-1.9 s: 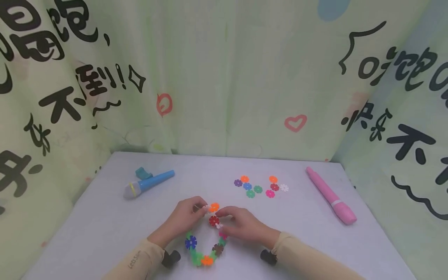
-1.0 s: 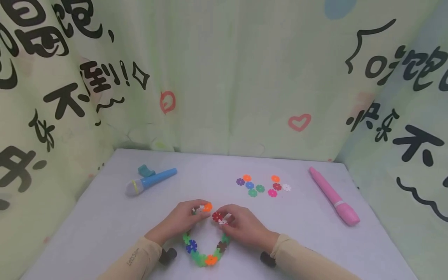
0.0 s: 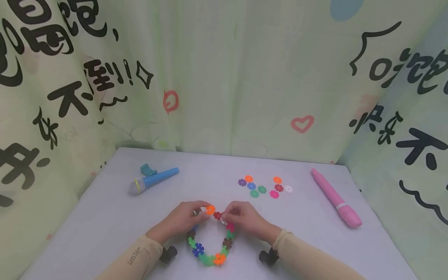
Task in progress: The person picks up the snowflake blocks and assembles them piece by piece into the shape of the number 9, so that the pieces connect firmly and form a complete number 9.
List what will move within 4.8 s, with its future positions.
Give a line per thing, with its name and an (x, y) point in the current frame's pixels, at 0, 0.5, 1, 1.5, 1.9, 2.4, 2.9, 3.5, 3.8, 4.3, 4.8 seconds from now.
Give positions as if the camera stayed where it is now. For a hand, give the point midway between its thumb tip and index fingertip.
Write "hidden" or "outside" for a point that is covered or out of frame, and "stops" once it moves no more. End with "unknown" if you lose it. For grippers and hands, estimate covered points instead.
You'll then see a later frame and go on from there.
left hand: (217, 211) (216, 211) (215, 211) (216, 212) (215, 212) (217, 212) (218, 213) (219, 215) (220, 216) (221, 213) (224, 219)
right hand: (229, 216) (228, 216) (228, 218) (227, 216) (226, 214) (225, 214) (225, 213) (225, 214) (225, 214) (241, 203) (271, 204)

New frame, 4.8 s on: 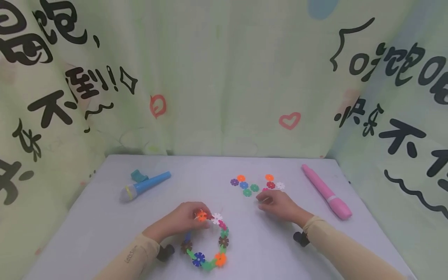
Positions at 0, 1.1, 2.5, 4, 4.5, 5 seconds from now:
multicolored snowflake block ring: (205, 240) (202, 245) (209, 235) (214, 234) (214, 232) (212, 222)
pink snowflake block: (266, 191) (267, 194) (224, 208) (221, 212) (220, 210) (223, 206)
left hand: (217, 219) (217, 222) (221, 213) (223, 214) (222, 213) (223, 209)
right hand: (263, 202) (272, 194) (230, 207) (229, 211) (228, 208) (229, 203)

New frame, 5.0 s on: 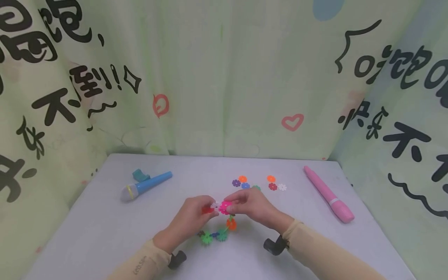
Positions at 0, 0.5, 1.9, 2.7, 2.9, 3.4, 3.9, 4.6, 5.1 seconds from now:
pink snowflake block: (225, 207) (225, 207) (225, 205) (218, 204) stops
green snowflake block: (256, 187) (256, 187) (256, 187) (256, 187) (256, 187) (259, 191) (261, 193) (238, 192) (226, 202)
right hand: (231, 204) (231, 205) (232, 203) (270, 190) (263, 188) (264, 190) (266, 192) (243, 192) (230, 201)

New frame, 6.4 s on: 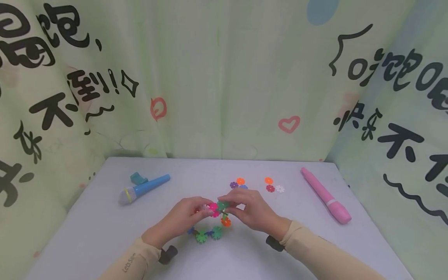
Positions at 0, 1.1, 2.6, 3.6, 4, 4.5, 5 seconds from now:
red snowflake block: (270, 188) (270, 188) (270, 192) (262, 193) (242, 199) (228, 203) (229, 203)
right hand: (229, 204) (230, 202) (275, 192) (266, 190) (247, 197) (235, 201) (236, 202)

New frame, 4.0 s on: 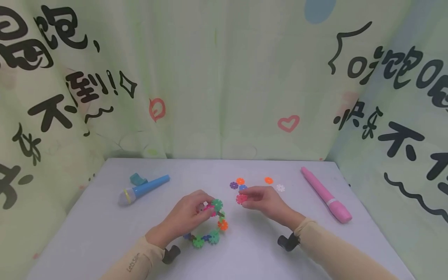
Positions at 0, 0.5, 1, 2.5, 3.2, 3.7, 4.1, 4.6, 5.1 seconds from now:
red snowflake block: (242, 199) (228, 204) (228, 204) (224, 200) stops
green snowflake block: (247, 196) (247, 196) (247, 196) (247, 196) (247, 197) (247, 194) (240, 195) (235, 198) (233, 202)
right hand: (246, 197) (234, 202) (235, 203) (256, 191) (253, 195) (252, 191) (244, 194) (239, 199) (238, 203)

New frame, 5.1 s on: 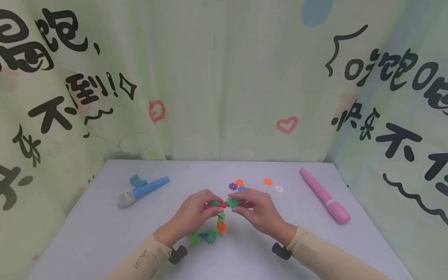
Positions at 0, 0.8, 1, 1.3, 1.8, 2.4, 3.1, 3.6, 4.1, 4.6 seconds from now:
red snowflake block: (223, 205) (221, 206) (220, 206) (221, 207) (219, 205) (220, 207) (221, 207) (221, 205) (218, 197) (219, 197)
green snowflake block: (232, 202) (231, 203) (230, 204) (230, 205) (228, 204) (229, 205) (231, 207) (230, 204) (226, 194) (226, 194)
white snowflake block: (279, 188) (279, 188) (279, 188) (279, 188) (279, 188) (279, 189) (279, 190) (272, 190) (242, 196) (237, 196)
left hand: (229, 206) (228, 207) (228, 208) (229, 208) (228, 206) (228, 207) (230, 208) (229, 205) (228, 197) (228, 198)
right hand: (237, 204) (235, 204) (234, 205) (234, 206) (247, 197) (273, 189) (284, 189) (275, 187) (245, 194) (240, 195)

